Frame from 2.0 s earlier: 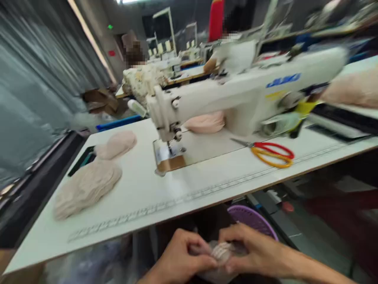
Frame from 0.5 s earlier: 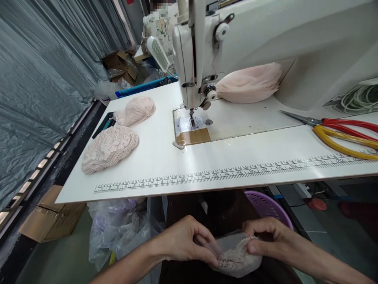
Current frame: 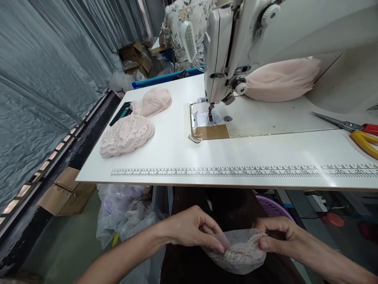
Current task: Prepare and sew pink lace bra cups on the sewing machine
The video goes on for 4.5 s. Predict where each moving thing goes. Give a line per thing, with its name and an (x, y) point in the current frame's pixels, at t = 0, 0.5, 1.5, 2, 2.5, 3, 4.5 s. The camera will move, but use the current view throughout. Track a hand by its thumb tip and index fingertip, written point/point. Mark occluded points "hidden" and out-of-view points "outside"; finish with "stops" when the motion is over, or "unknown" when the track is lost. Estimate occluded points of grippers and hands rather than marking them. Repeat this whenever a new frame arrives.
pink lace bra cup with sheer lining: (240, 252) (235, 258) (219, 255) (217, 250) (230, 240) (232, 245) (243, 248)
left hand: (232, 254)/(232, 246) (224, 257)/(232, 250) (224, 264)/(221, 256) (219, 268)/(215, 251) (239, 258)/(220, 240) (245, 255)/(220, 240) (263, 255)/(244, 245)
right hand: (253, 239)/(265, 250) (250, 237)/(265, 253) (220, 242)/(240, 256) (217, 237)/(232, 257) (233, 246)/(245, 251) (236, 245)/(240, 249) (250, 240)/(255, 249)

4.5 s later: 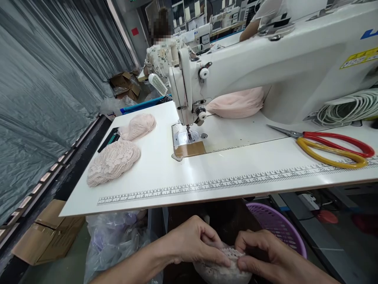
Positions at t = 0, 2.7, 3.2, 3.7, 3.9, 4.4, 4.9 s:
pink lace bra cup with sheer lining: (228, 266) (188, 245) (201, 227) (231, 258) (249, 283) (224, 261) (231, 257)
pink lace bra cup with sheer lining: hidden (212, 228) (265, 145) stops
left hand: (241, 269)/(229, 262) (180, 222)/(193, 225) (201, 225)/(204, 202) outside/(243, 263) outside/(242, 236) (231, 248)/(217, 246) (237, 252)/(227, 249)
right hand: (234, 256)/(241, 265) (214, 237)/(206, 238) (247, 211)/(237, 191) (238, 254)/(229, 255) (255, 258)/(241, 264) (236, 240)/(238, 249) (239, 246)/(245, 260)

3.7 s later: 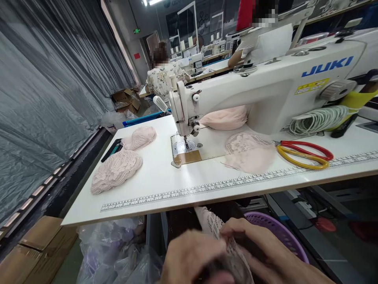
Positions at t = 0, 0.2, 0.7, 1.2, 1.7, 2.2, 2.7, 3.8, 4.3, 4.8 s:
pink lace bra cup with sheer lining: (226, 246) (241, 265) (221, 254) (227, 251) (234, 251) (247, 245) (243, 249) (252, 273) (246, 265) (235, 250)
left hand: outside/(235, 248) (250, 282)/(235, 229) (226, 240)/(215, 242) (231, 243)/(223, 245) (243, 248)/(234, 250) (252, 241)/(240, 246) (254, 252)/(236, 249) (262, 278)/(243, 270) (255, 270)/(242, 264) (235, 247)/(228, 246)
right hand: (232, 244)/(224, 244) (245, 243)/(233, 248) (230, 234)/(233, 244) (233, 240)/(240, 254) (237, 222)/(246, 240) (263, 235)/(249, 221) (242, 247)/(249, 258) (256, 243)/(262, 259) (259, 282)/(238, 247) (244, 267)/(255, 270)

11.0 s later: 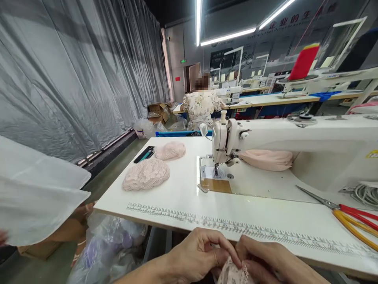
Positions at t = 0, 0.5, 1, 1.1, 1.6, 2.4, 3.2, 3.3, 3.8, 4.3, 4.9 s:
pink lace bra cup with sheer lining: (233, 275) outside outside outside outside outside outside outside outside outside outside
left hand: (238, 251)/(236, 263) (230, 282)/(222, 283) outside/(242, 283) outside outside/(237, 275) outside outside outside outside outside outside

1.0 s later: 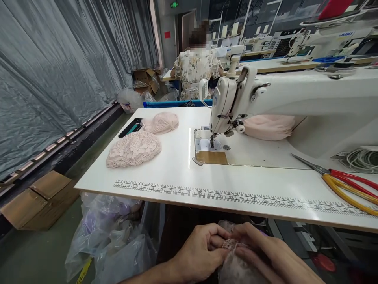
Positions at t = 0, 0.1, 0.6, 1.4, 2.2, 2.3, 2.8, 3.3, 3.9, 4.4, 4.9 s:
pink lace bra cup with sheer lining: (233, 259) (236, 257) (233, 254) (230, 255) (230, 266) (228, 266) (227, 264) (222, 260) (223, 263) (223, 266) (226, 266)
left hand: (240, 252)/(233, 243) (239, 254)/(236, 247) (222, 255)/(229, 236) (234, 269)/(229, 263) (238, 282)/(228, 265) (235, 282)/(226, 264) (225, 282)/(217, 271) (223, 275)/(222, 262) (219, 260)/(220, 260) (217, 258)/(221, 263) (215, 267)/(213, 267)
right hand: (237, 242)/(230, 241) (238, 242)/(229, 235) (233, 238)/(246, 258) (236, 246)/(255, 267) (232, 272)/(237, 272) (233, 271)/(239, 272) (229, 264)/(238, 267) (224, 255)/(232, 264) (229, 261)/(238, 270) (227, 263)/(235, 272) (232, 260)/(239, 271)

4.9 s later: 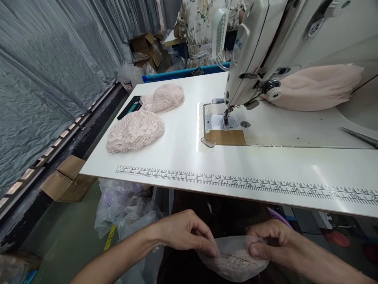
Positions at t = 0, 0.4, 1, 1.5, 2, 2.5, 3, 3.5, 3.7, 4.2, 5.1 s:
pink lace bra cup with sheer lining: (237, 259) (236, 259) (232, 259) (227, 260) (229, 260) (228, 261) (229, 262) (227, 261) (226, 262) (222, 264) (223, 262)
left hand: (225, 262)/(222, 256) (219, 264)/(219, 259) outside/(223, 256) (222, 269)/(223, 257) (229, 274)/(227, 257) (222, 267)/(222, 257) (221, 267)/(221, 259) (213, 264)/(214, 258) (212, 267)/(214, 260) outside/(220, 262) (221, 279)/(218, 261)
right hand: (246, 254)/(253, 263) (248, 245)/(260, 264) (235, 249)/(249, 264) (228, 262)/(240, 268) (229, 255)/(240, 266) (229, 259)/(240, 267) (230, 256)/(236, 268) (234, 255)/(246, 268) (234, 253)/(249, 269) (223, 263)/(237, 273) (232, 261)/(236, 269)

